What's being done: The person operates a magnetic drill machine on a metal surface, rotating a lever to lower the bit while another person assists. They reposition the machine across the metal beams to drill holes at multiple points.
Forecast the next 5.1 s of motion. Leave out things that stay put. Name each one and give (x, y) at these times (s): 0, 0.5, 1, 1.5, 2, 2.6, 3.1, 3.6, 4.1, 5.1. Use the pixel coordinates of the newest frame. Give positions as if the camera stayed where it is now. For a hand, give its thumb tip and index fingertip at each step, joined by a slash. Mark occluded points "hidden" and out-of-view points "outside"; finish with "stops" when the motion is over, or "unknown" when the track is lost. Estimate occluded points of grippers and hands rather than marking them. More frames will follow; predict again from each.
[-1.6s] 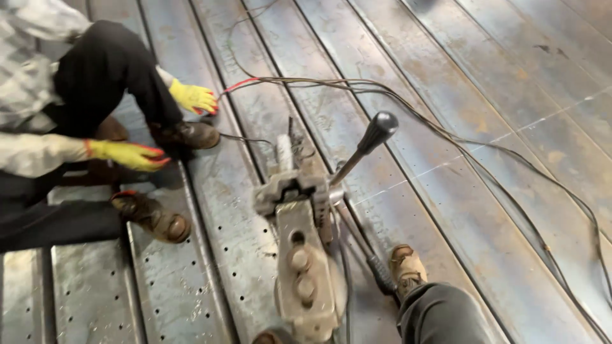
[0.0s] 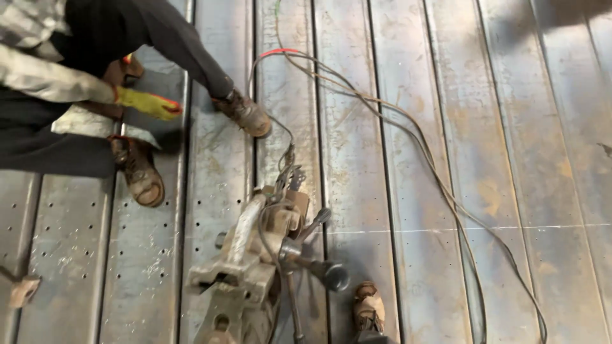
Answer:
magnetic drill machine: (244, 287) (249, 250) (238, 296) (220, 285) (221, 330) (218, 332) (215, 333) (218, 321) outside outside
right hand: (406, 274)/(414, 254) outside outside outside (291, 239)/(296, 226) (317, 299)/(310, 289) (324, 300)/(313, 288) (329, 279)/(324, 261) (336, 340)/(324, 339) outside

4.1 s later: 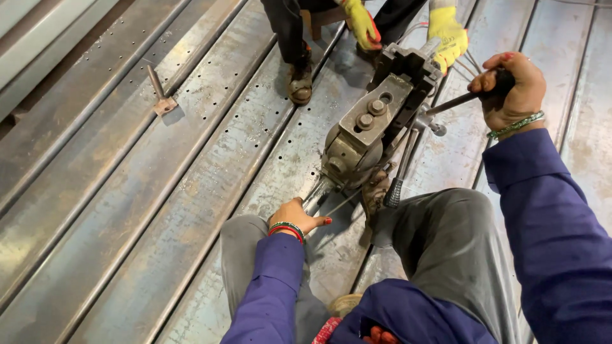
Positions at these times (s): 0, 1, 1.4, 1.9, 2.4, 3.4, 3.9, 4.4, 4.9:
magnetic drill machine: (378, 119) (380, 128) (378, 130) (379, 129) stops
left hand: (326, 222)/(300, 208) (320, 228)/(301, 217) stops
right hand: (511, 59)/(500, 62) (503, 72)/(496, 61) (503, 73)/(495, 58) (501, 73)/(495, 82) (509, 80)/(503, 91) (503, 79)/(499, 92) (507, 79)/(503, 92) stops

